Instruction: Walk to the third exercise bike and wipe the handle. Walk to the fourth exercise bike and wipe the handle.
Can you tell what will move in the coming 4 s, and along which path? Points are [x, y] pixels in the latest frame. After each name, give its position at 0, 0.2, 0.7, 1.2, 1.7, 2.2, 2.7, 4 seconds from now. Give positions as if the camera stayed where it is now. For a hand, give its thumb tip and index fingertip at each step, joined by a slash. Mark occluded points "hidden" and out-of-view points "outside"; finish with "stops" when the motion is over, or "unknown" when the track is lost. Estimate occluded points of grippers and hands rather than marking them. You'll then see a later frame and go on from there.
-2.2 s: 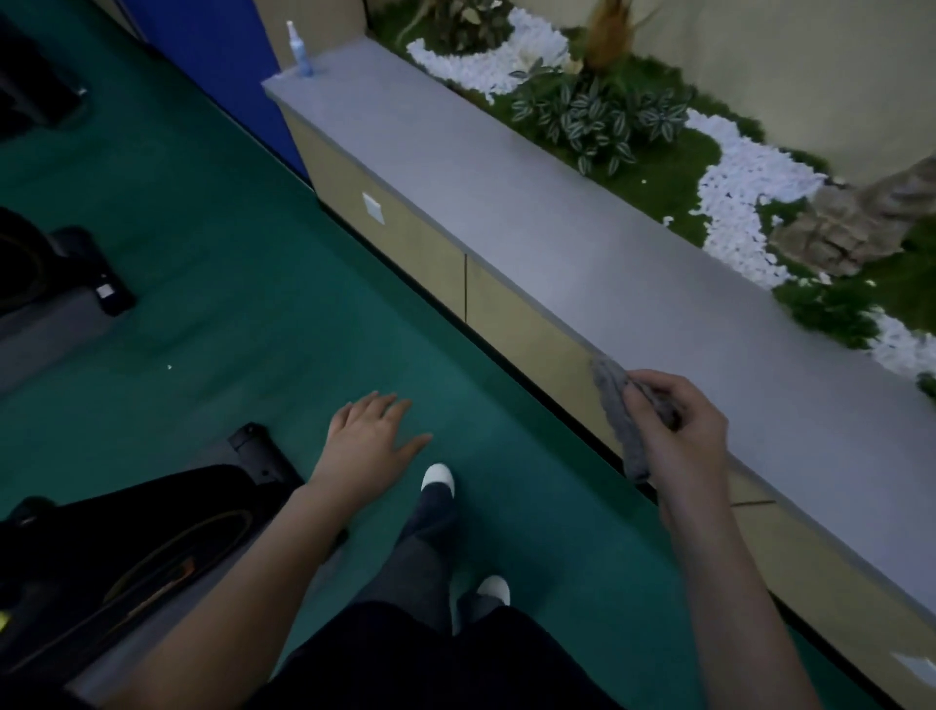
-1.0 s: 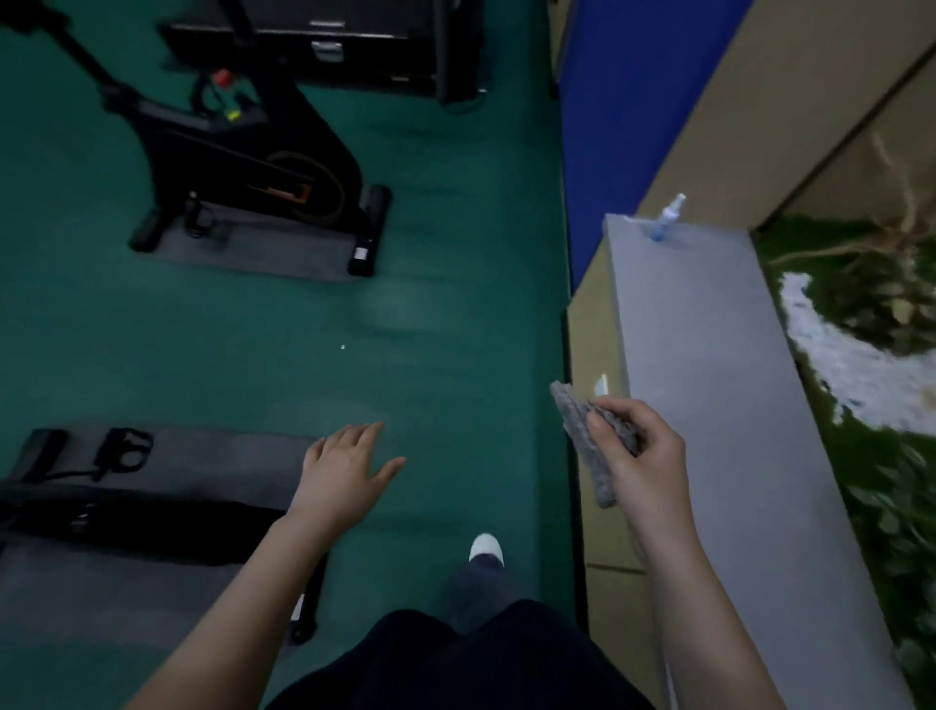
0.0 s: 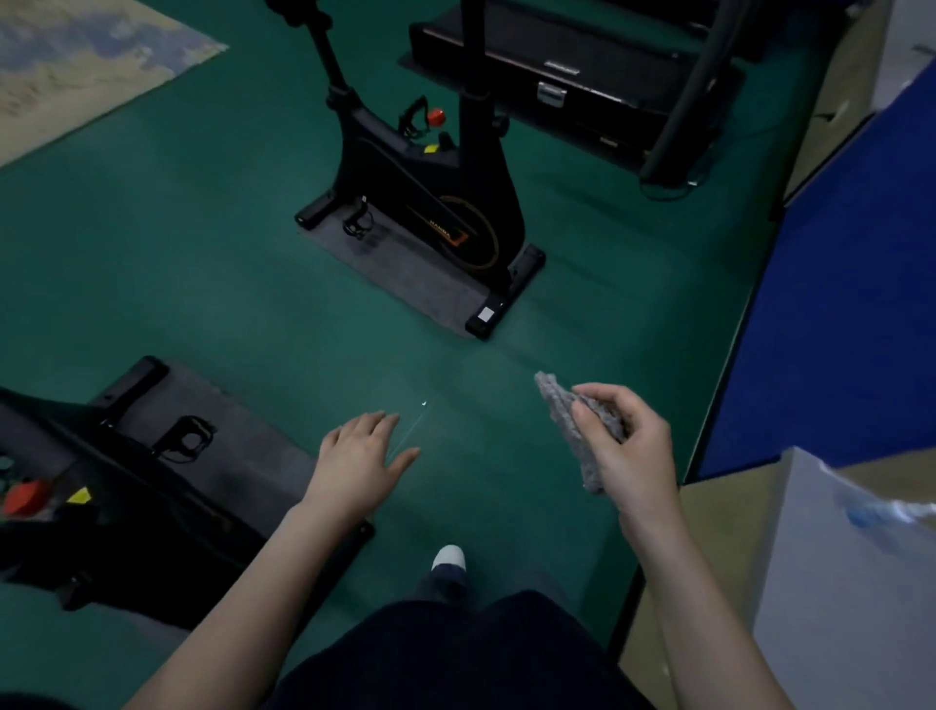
gray cleaning cloth: [576, 426] [548, 361] [514, 219] [406, 156] [240, 105] [111, 74] [15, 110] outside
left hand: [415, 442]/[394, 404] [405, 403]/[381, 374] [400, 308]/[367, 297] [341, 269]/[305, 271] [217, 226]/[181, 237] [150, 214]/[120, 243] [125, 234]/[106, 277] [28, 349]/[66, 392]
right hand: [574, 404]/[571, 395] [545, 343]/[541, 335] [505, 209]/[500, 199] [399, 152]/[394, 147] [227, 104]/[218, 96] [98, 77]/[90, 70] [2, 116]/outside outside

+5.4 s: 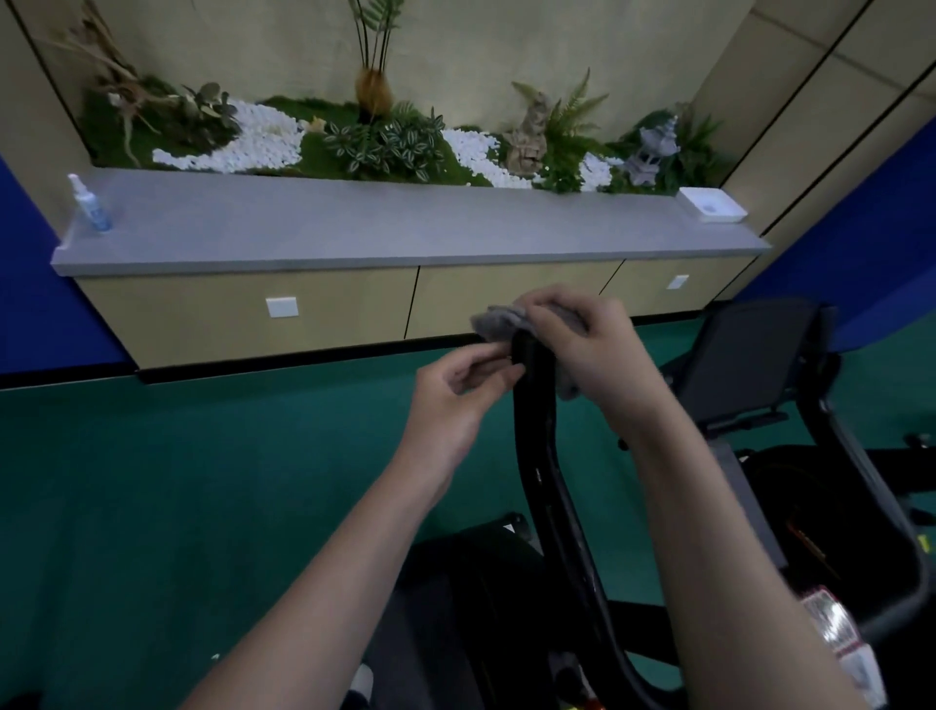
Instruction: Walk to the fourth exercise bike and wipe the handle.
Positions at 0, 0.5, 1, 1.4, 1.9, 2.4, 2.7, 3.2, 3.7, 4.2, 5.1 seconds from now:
gray cleaning cloth: [529, 331] [542, 345] [570, 408] [561, 375] [547, 361] [515, 399] [506, 388] [500, 420] [540, 407] [576, 477] [550, 357]
left hand: [520, 371]/[520, 348] [521, 370]/[516, 347] [523, 369]/[520, 352] [498, 395]/[509, 385] [519, 444]/[520, 427] [527, 460]/[520, 442] [525, 466]/[524, 449] [532, 470]/[525, 453] [530, 468]/[522, 451] [527, 471]/[525, 449] [520, 478]/[523, 451]
right hand: [532, 310]/[515, 313] [561, 325]/[539, 319] [552, 400]/[558, 383] [546, 381]/[554, 363] [535, 374]/[537, 359] [512, 408]/[505, 415] [492, 394]/[487, 390] [491, 444]/[487, 440] [536, 421]/[525, 413] [563, 483]/[562, 476] [557, 330]/[536, 319]

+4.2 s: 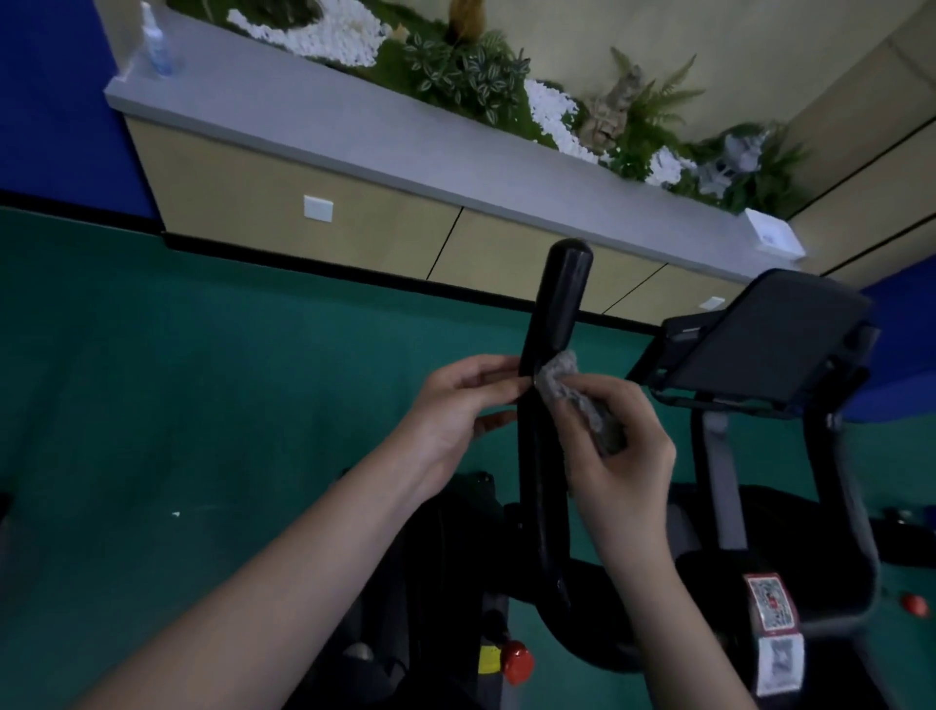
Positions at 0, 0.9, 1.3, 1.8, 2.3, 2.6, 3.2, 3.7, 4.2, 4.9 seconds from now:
gray cleaning cloth: [575, 397] [583, 281] [572, 346] [581, 396] [565, 432] [559, 447] [578, 422] [572, 433] [567, 481] [564, 498]
left hand: [527, 384]/[531, 363] [516, 392]/[527, 367] [523, 389]/[532, 365] [561, 307]/[564, 290] [560, 307]/[558, 296] [562, 311]/[558, 296] [561, 307]/[558, 295] [560, 364]/[568, 348] [572, 369]/[567, 351] [572, 370]/[569, 349]
right hand: [560, 400]/[562, 392] [599, 255]/[582, 240] [583, 304]/[565, 293] [571, 375]/[573, 372] [539, 427]/[541, 415] [535, 442]/[535, 429] [573, 388]/[564, 381] [551, 421]/[553, 405] [548, 472]/[547, 456] [569, 507]/[580, 478]

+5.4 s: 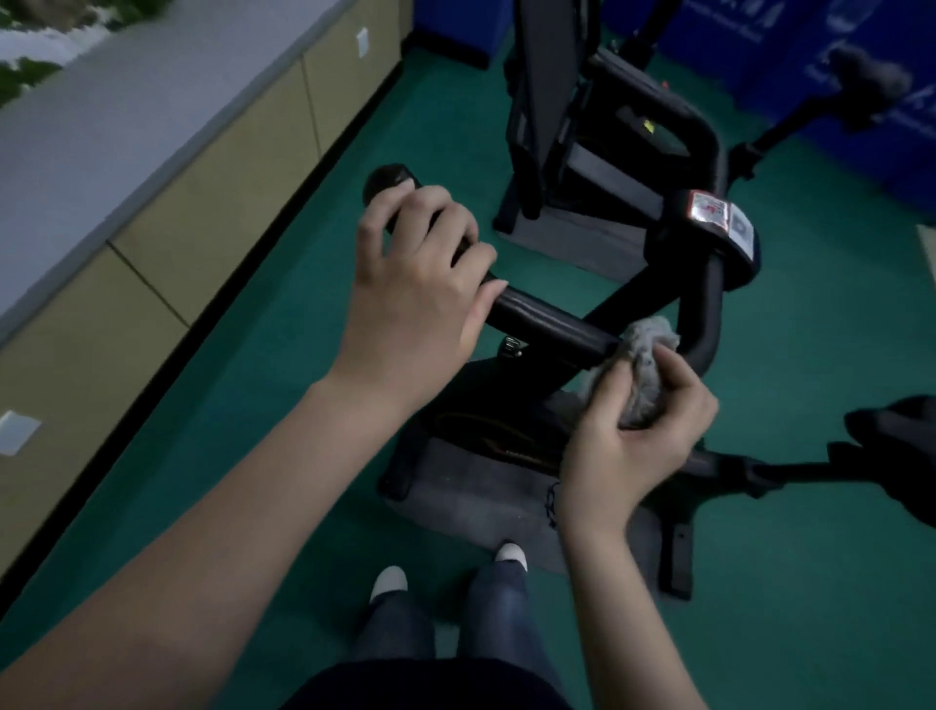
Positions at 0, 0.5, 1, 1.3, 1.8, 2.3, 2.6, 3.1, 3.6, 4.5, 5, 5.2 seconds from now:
gray cleaning cloth: [638, 372] [540, 375] [476, 388] [455, 345] [472, 368] [544, 404] [539, 403] [675, 426] [650, 354] [595, 320] [664, 343] [674, 350]
left hand: [492, 268]/[467, 256] [469, 267]/[474, 246] [468, 268]/[475, 245] [470, 268]/[476, 247] [477, 276]/[472, 247] [523, 311]/[514, 283] [537, 313]/[522, 280] [563, 336]/[550, 301] [564, 336]/[550, 302] [532, 336]/[509, 290] [604, 349]/[573, 316] [609, 346]/[579, 319]
right hand: [626, 370]/[650, 354] [552, 372]/[576, 367] [499, 380]/[512, 373] [429, 324]/[455, 312] [478, 346]/[502, 336] [553, 378]/[584, 374] [550, 378]/[577, 378] [679, 408]/[716, 401] [649, 346]/[638, 332] [573, 302]/[560, 298] [654, 336]/[634, 326] [664, 350]/[639, 339]

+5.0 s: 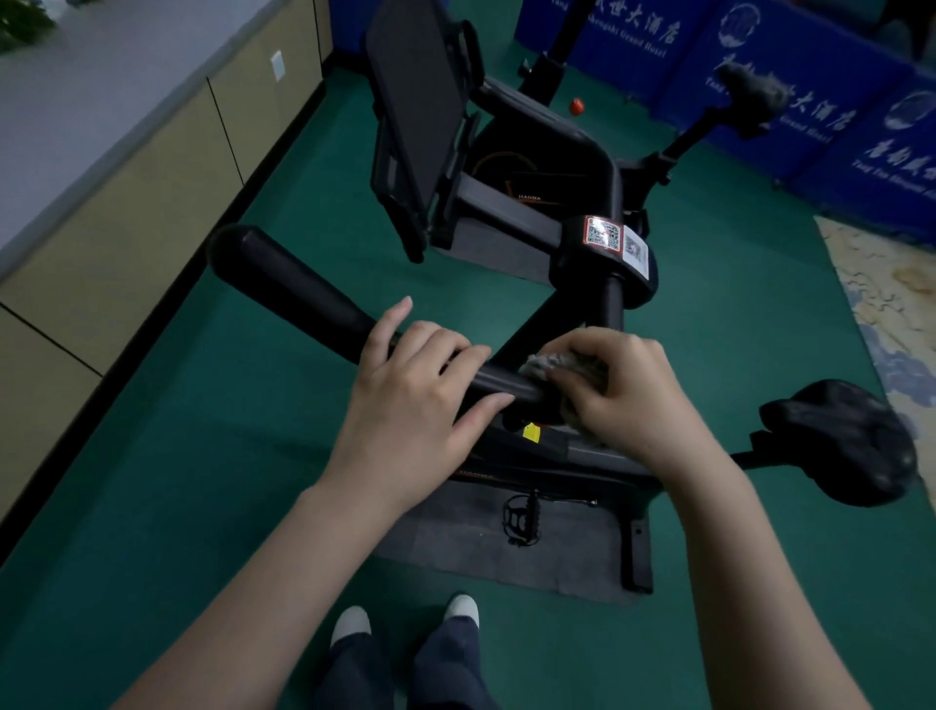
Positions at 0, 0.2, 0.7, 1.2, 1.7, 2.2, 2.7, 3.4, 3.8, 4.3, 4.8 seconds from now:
gray cleaning cloth: [565, 375] [575, 381] [598, 361] [610, 407] [609, 397] [594, 419] [607, 365] [584, 361] [619, 335] [629, 325] [607, 361]
left hand: [503, 390]/[474, 355] [507, 387]/[479, 359] [505, 389]/[479, 359] [507, 384]/[478, 355] [506, 385]/[477, 353] [587, 413]/[552, 375] [593, 411]/[552, 378] [592, 412]/[545, 386] [594, 411]/[545, 387] stops
right hand: [555, 368]/[535, 361] [566, 382]/[540, 373] [598, 365]/[574, 358] [619, 400]/[628, 378] [621, 393]/[623, 372] [611, 403]/[605, 381] [596, 361]/[586, 353] [581, 363]/[559, 368] [613, 336]/[602, 320] [631, 330]/[641, 298] [609, 348]/[590, 334]

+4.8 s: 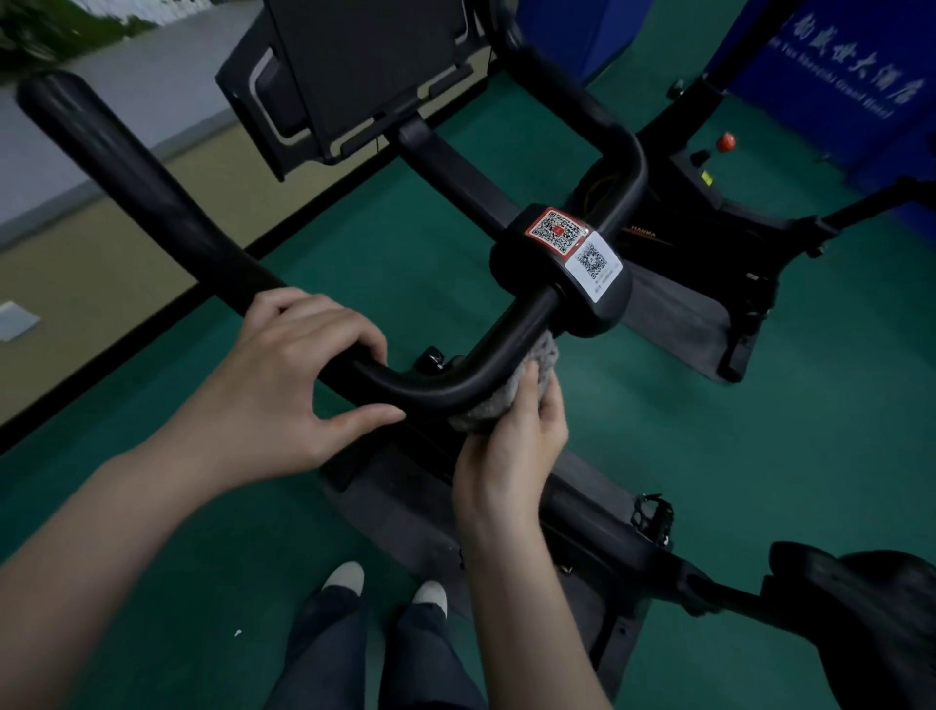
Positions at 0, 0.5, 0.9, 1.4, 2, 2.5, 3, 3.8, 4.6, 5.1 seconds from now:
gray cleaning cloth: [519, 382] [502, 394] [569, 316] [488, 301] [539, 331] [355, 420] outside hidden hidden hidden
left hand: [407, 411]/[383, 367] [408, 409]/[381, 367] [411, 405]/[386, 365] [404, 408]/[380, 363] [406, 383]/[386, 342] [178, 646]/[182, 551] outside unknown
right hand: [522, 366]/[515, 345] [509, 354]/[510, 337] [555, 318]/[556, 296] [489, 298]/[472, 298] [533, 322]/[518, 296] [353, 408]/[320, 378] outside unknown

